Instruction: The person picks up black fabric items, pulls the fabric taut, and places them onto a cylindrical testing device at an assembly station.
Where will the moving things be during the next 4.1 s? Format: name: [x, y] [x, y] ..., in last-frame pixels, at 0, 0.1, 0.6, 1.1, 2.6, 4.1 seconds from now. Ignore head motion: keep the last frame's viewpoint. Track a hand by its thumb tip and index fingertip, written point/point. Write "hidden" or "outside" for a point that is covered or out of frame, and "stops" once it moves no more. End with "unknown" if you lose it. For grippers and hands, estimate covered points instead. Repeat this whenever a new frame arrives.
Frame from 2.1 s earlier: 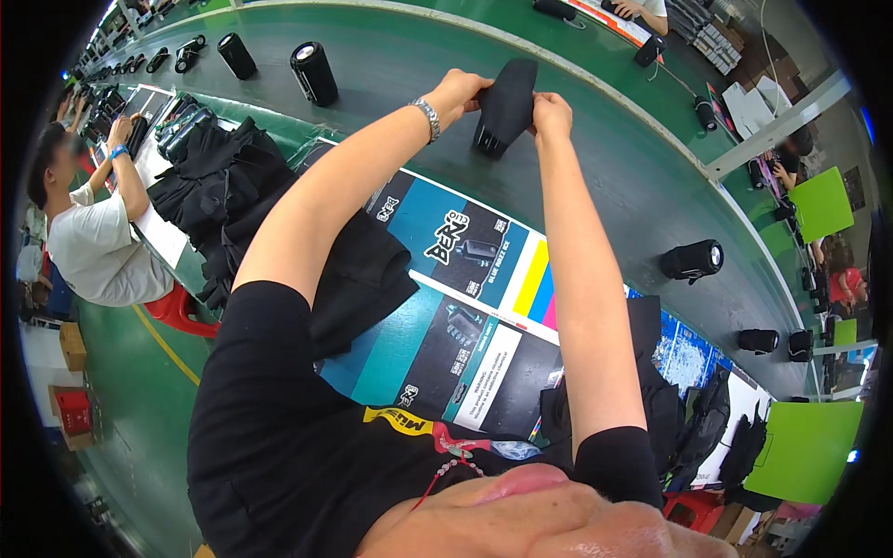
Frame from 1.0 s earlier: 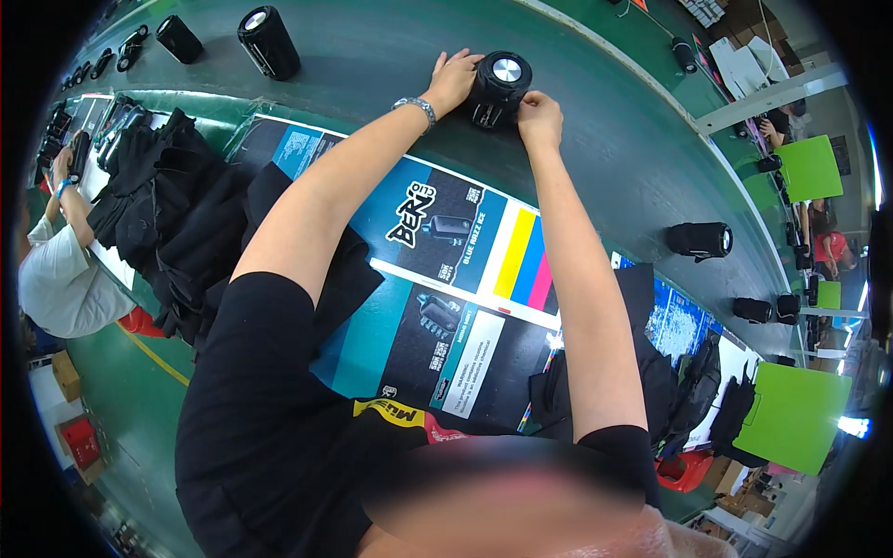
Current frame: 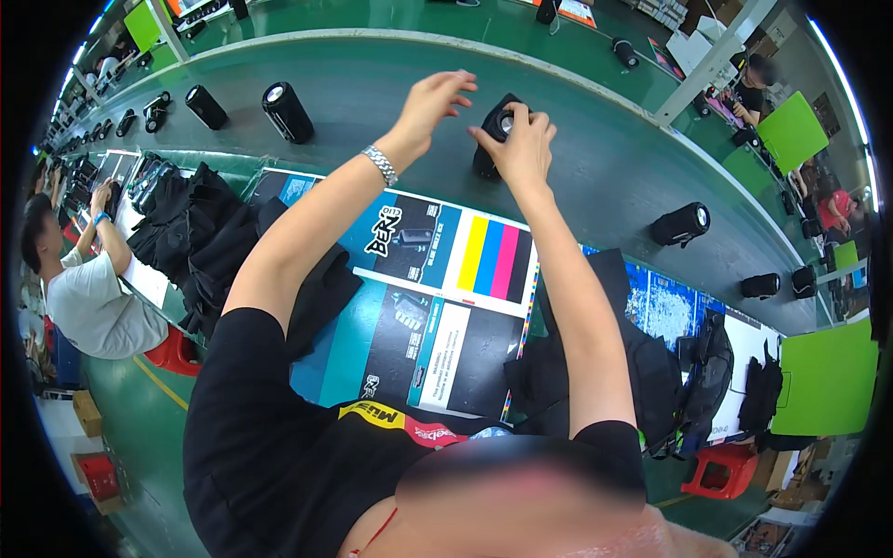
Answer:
black cylindrical speaker: [497, 139] [506, 141] [546, 147] [559, 155] [596, 171] [622, 182]
black fabric piece: [508, 107] [512, 106] [527, 119] [545, 128] [576, 131] [607, 142]
left hand: [458, 75]/[471, 79] [489, 82]/[497, 81] [523, 108]/[515, 117] [536, 118]/[534, 116] [582, 122]/[573, 115] [614, 139]/[605, 130]
right hand: [481, 128]/[514, 110] [485, 132]/[519, 112] [498, 131]/[539, 122] [515, 139]/[555, 132] [555, 151]/[569, 152] [587, 163]/[596, 163]

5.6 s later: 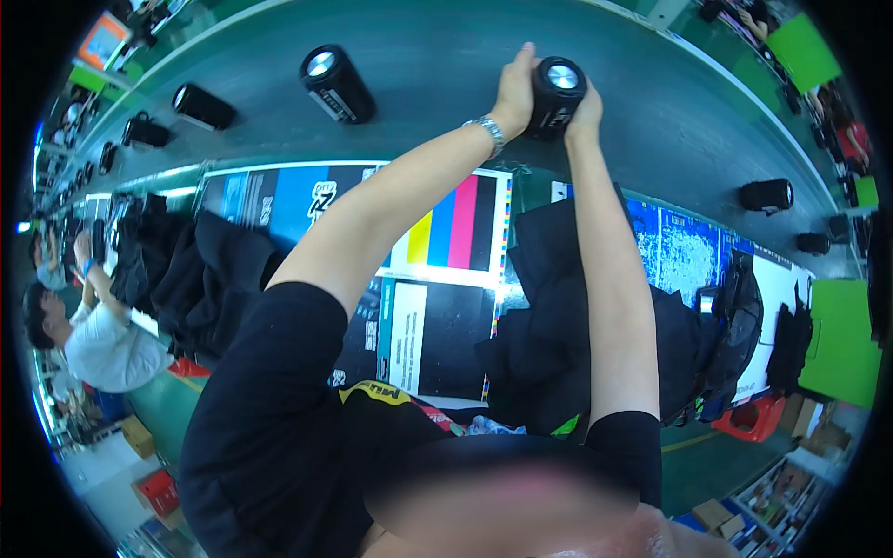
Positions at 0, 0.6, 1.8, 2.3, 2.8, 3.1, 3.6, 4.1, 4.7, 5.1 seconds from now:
black cylindrical speaker: [554, 98] [696, 188] stops
black fabric piece: hidden [254, 289] [217, 199] [365, 309] [358, 314] [371, 296] [462, 244] [512, 81] [531, 79] [542, 86]
black fabric piece: hidden hidden [325, 280] [397, 343] [402, 356] [416, 349] [506, 312] [545, 151] [569, 141] [582, 148]
left hand: [514, 42]/[547, 68] [271, 255]/[257, 234] [187, 203]/[200, 191] [324, 282]/[345, 278] [312, 259]/[345, 227] [328, 240]/[352, 234] [431, 208]/[461, 205] [487, 52]/[482, 45] [507, 52]/[509, 56] [536, 51]/[532, 64]
right hand: [575, 67]/[560, 62] [617, 111]/[607, 108] [342, 211]/[339, 216] [357, 250]/[337, 213] [349, 291]/[340, 256] [370, 276]/[364, 236] [500, 206]/[499, 193] [538, 69]/[548, 61] [560, 67]/[559, 70] [573, 87]/[575, 89]

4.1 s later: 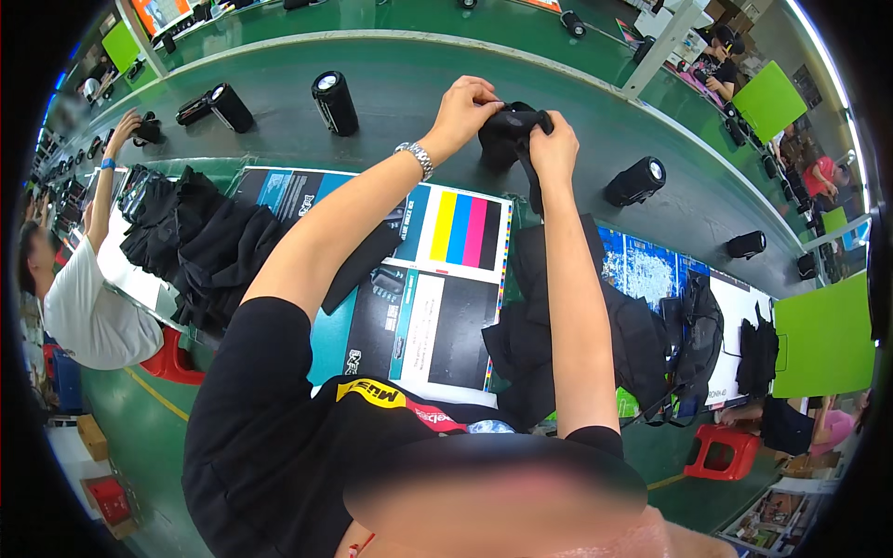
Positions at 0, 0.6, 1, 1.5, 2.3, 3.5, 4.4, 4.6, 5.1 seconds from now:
black cylindrical speaker: [500, 146] [500, 146] [500, 146] [548, 150] [565, 147] [567, 141] [587, 157] [580, 158] [602, 184]
black fabric piece: [513, 128] [524, 131] [531, 139] [537, 160] hidden [558, 116] [568, 139] hidden hidden
black fabric piece: [534, 184] [552, 173] [568, 183] [568, 191] hidden hidden hidden hidden [645, 221]
left hand: [499, 105]/[495, 100] [509, 108]/[510, 111] [530, 108]/[526, 119] [534, 131]/[531, 142] [572, 137]/[561, 129] [560, 121]/[550, 115] [551, 110]/[572, 130] [552, 129]/[565, 142] [524, 119]/[528, 128]
right hand: [533, 121]/[541, 115] [547, 123]/[546, 126] [555, 140]/[556, 142] [562, 156]/[557, 162] [570, 171]/[573, 165] [537, 151]/[567, 146] [587, 121]/[570, 133] [582, 138]/[573, 144] [689, 175]/[677, 172]

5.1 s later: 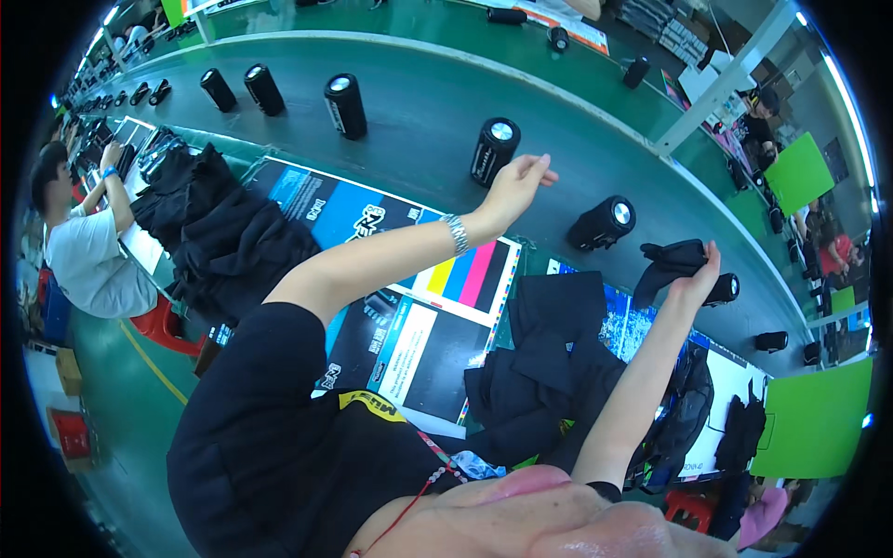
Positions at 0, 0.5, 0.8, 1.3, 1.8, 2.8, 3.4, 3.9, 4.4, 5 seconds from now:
black cylindrical speaker: [494, 149] [494, 149] [494, 149] [494, 149] [494, 149] [494, 149] [581, 189] [561, 164] [603, 188] [630, 208]
black fabric piece: [670, 265] [463, 260] [418, 239] [448, 276] [517, 222] [561, 176] [567, 196] [566, 169] [581, 165] [605, 170]
black fabric piece: [652, 283] [447, 341] [463, 332] [438, 357] [523, 301] [561, 231] [564, 245] stops
left hand: [547, 157]/[550, 166] [459, 229]/[473, 238] [402, 205]/[423, 200] [427, 242]/[437, 240] [506, 193]/[510, 196] [584, 142]/[576, 154] [560, 178]/[553, 173] [550, 120]/[556, 128] [559, 132]/[557, 132] [607, 168]/[594, 158]
right hand: [705, 237]/[694, 231] [500, 218]/[498, 210] [510, 219]/[500, 223] [470, 259]/[465, 235] [552, 208]/[552, 209] [585, 166]/[583, 169] [589, 204]/[586, 205] [583, 181]/[580, 197] [560, 183]/[600, 178] [572, 192]/[598, 196]

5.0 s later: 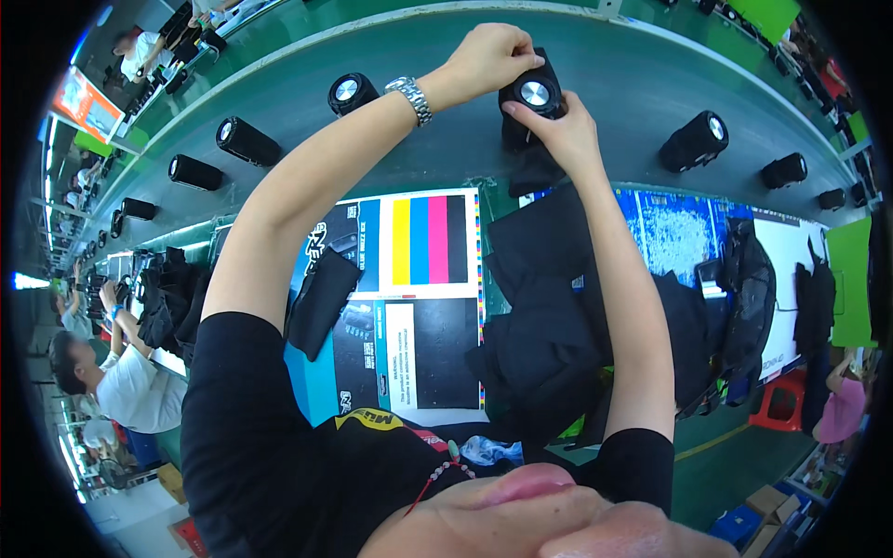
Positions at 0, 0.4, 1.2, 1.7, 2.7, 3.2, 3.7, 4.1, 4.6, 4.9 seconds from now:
black cylindrical speaker: [527, 109] [535, 117] [565, 115] [671, 128] stops
black cylindrical speaker: [353, 95] [353, 95] [353, 95] [353, 95] [353, 95] [353, 95] [353, 95] [509, 94] [501, 92] [503, 84]
black fabric piece: [540, 64] [553, 95] [566, 88] hidden hidden hidden hidden hidden hidden hidden
black fabric piece: [532, 173] [532, 173] [532, 173] [532, 173] [476, 184] [482, 71] [514, 86] [521, 87] [535, 70] [546, 57]
left hand: [539, 61]/[522, 57] [562, 72]/[543, 69] [531, 54]/[563, 70] [535, 67]/[546, 84] [379, 174]/[407, 173] [462, 55]/[466, 62] [492, 45]/[501, 58] [498, 81]/[502, 84] [491, 47]/[523, 60] [418, 59]/[462, 52]
right hand: [509, 109]/[552, 98] [520, 103]/[549, 100] [593, 59]/[570, 68] [646, 99]/[631, 108] [478, 154]/[468, 142] [521, 55]/[526, 54] [528, 85]/[525, 94] [541, 97]/[539, 102] [549, 100]/[544, 105] [523, 79]/[550, 62]

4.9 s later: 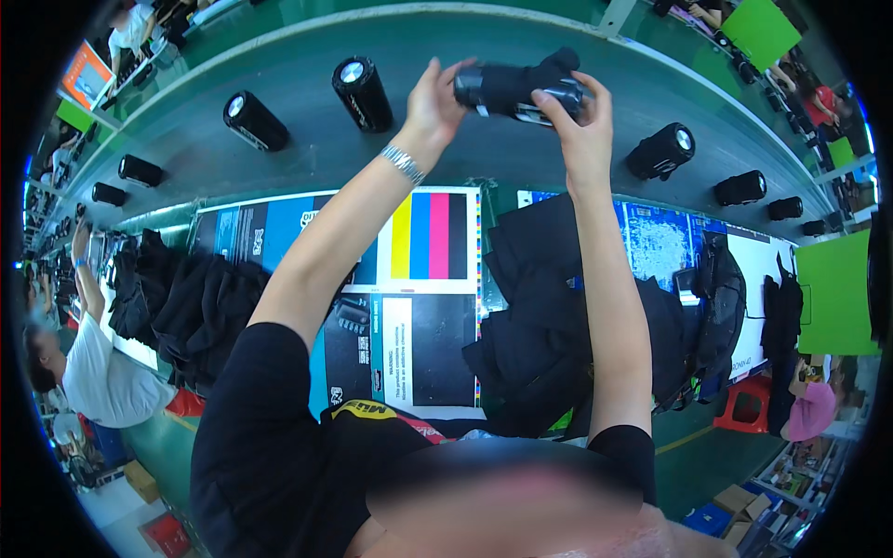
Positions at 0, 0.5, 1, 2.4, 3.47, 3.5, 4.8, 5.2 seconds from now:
black cylindrical speaker: [516, 92] [567, 145] [598, 156] [639, 184] stops
black fabric piece: [553, 70] [553, 107] [563, 111] hidden hidden hidden hidden hidden
black fabric piece: hidden [331, 292] [331, 292] [298, 286] [424, 257] [429, 248] [524, 74] [548, 82]
left hand: [434, 56]/[478, 55] [553, 96]/[546, 100] [559, 111]/[562, 104] [306, 295]/[290, 274] [420, 207]/[417, 197] [424, 203]/[422, 192] [499, 51]/[501, 52] [526, 61]/[524, 65]
right hand: [542, 91]/[565, 78] [518, 137]/[573, 114] [532, 129]/[564, 109] [631, 153]/[615, 152] [445, 219]/[435, 212] [454, 212]/[444, 205] [549, 56]/[547, 51] [570, 66]/[566, 67]

